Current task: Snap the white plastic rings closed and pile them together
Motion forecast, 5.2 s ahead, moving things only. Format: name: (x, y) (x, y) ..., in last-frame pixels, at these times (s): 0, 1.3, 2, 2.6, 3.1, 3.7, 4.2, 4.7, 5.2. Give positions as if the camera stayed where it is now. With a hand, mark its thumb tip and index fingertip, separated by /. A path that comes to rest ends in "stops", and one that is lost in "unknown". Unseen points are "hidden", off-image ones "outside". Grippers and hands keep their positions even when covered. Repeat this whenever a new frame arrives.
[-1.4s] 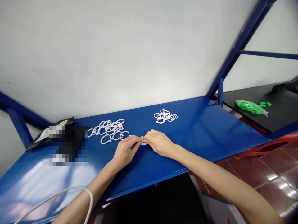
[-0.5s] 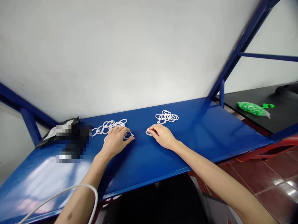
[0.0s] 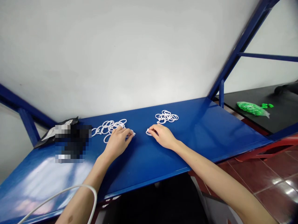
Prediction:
white plastic ring: (149, 132) (164, 116) hidden hidden hidden hidden hidden hidden hidden
white plastic ring: (130, 134) (137, 136) (143, 137) (142, 140) (167, 116) hidden hidden hidden hidden
white plastic ring: hidden hidden hidden hidden hidden (128, 127) (142, 135) (143, 136) (143, 139)
left hand: (132, 134)/(132, 136) (138, 137)/(139, 137) (144, 136)/(142, 136) (140, 138)/(145, 141) (121, 126)/(123, 125) (129, 128)/(131, 127) (142, 137)/(143, 135) (142, 135)/(143, 135) (141, 137)/(142, 140)
right hand: (148, 130)/(149, 133) (163, 118)/(161, 116) (146, 135)/(145, 135) (144, 140)/(144, 142) (165, 116)/(163, 115) (159, 121)/(157, 120) (146, 135)/(144, 132) (146, 135)/(144, 135) (144, 139)/(143, 140)

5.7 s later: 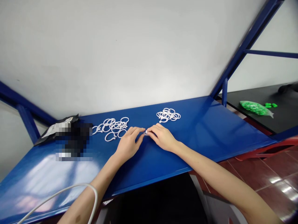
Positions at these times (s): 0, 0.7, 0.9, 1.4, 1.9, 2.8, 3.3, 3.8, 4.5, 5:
white plastic ring: (147, 133) (168, 114) (168, 115) hidden hidden hidden hidden hidden hidden hidden
white plastic ring: (122, 133) (126, 134) (129, 134) (142, 136) (146, 136) (146, 138) (154, 123) (165, 117) hidden hidden
white plastic ring: hidden hidden hidden (117, 129) (117, 129) (117, 129) hidden hidden (146, 138) (146, 136)
left hand: (142, 134)/(145, 131) (130, 135)/(129, 134) (131, 136)/(133, 134) (143, 136)/(145, 135) (145, 135)/(146, 135) (146, 137)/(145, 138) (134, 127)/(137, 123) (118, 126)/(118, 126) (144, 136)/(144, 138) (145, 134)/(146, 134)
right hand: (147, 133)/(146, 133) (166, 114)/(164, 113) (166, 115)/(164, 113) (149, 135)/(146, 131) (148, 136)/(147, 136) (148, 137)/(146, 138) (153, 124)/(153, 125) (163, 117)/(161, 115) (146, 137)/(144, 135) (148, 134)/(145, 136)

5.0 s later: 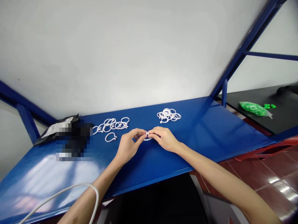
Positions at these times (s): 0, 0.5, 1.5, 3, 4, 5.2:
white plastic ring: (147, 136) (147, 140) (169, 115) hidden hidden hidden
white plastic ring: hidden hidden hidden (146, 138) (174, 114) hidden
left hand: (146, 134)/(146, 134) (146, 137)/(146, 140) (123, 126)/(122, 126) (145, 136)/(145, 138) (124, 133)/(127, 131) (126, 123)/(125, 124)
right hand: (149, 134)/(146, 136) (149, 138)/(146, 140) (168, 116)/(166, 113) (149, 137)/(146, 138) (172, 112)/(170, 111) (151, 133)/(149, 132)

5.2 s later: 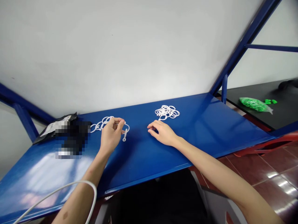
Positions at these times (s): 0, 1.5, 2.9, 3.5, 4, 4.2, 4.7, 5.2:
white plastic ring: (125, 134) (149, 123) (143, 132) (145, 135) (146, 132) (162, 115) hidden hidden
white plastic ring: (125, 128) (135, 133) (121, 134) (121, 134) (121, 134) (125, 133) (133, 132) (143, 134)
left hand: (124, 120)/(123, 122) (135, 125)/(137, 127) (142, 130)/(141, 127) (146, 133)/(144, 133) (143, 133)/(145, 131) (134, 129)/(130, 127) (135, 132)/(137, 132) (145, 132)/(143, 132)
right hand: (149, 130)/(148, 129) (151, 122)/(152, 125) (146, 132)/(147, 132) (146, 134)/(144, 135) (146, 133)/(145, 133) (159, 117)/(158, 116) (158, 121)/(154, 119) (147, 134)/(146, 133)

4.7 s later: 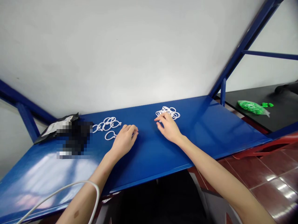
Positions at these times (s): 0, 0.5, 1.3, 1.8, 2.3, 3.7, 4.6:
white plastic ring: (134, 133) (144, 135) (146, 135) (147, 132) (169, 113) hidden hidden
white plastic ring: hidden hidden hidden hidden hidden (146, 136) (173, 112)
left hand: (136, 133)/(137, 133) (146, 133)/(144, 133) (146, 134)/(145, 135) (142, 131)/(144, 131) (120, 126)/(121, 124) (144, 136)/(145, 138) (131, 130)/(129, 125)
right hand: (158, 122)/(154, 120) (147, 135)/(147, 134) (147, 134)/(146, 136) (146, 134)/(146, 134) (167, 113)/(165, 112) (146, 136)/(146, 138) (173, 112)/(172, 112)

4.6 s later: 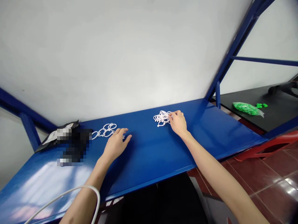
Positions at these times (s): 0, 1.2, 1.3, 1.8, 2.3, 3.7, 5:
left hand: (130, 135)/(128, 130) (143, 137)/(142, 138) (143, 137)/(142, 137) (142, 140)/(142, 143) (141, 140)/(142, 143) (143, 137)/(143, 137) (141, 139)/(144, 141)
right hand: (170, 116)/(169, 116) (145, 138)/(143, 137) (145, 137)/(144, 138) (144, 142)/(144, 144) (144, 141)/(144, 144) (144, 139)/(143, 139) (144, 140)/(144, 142)

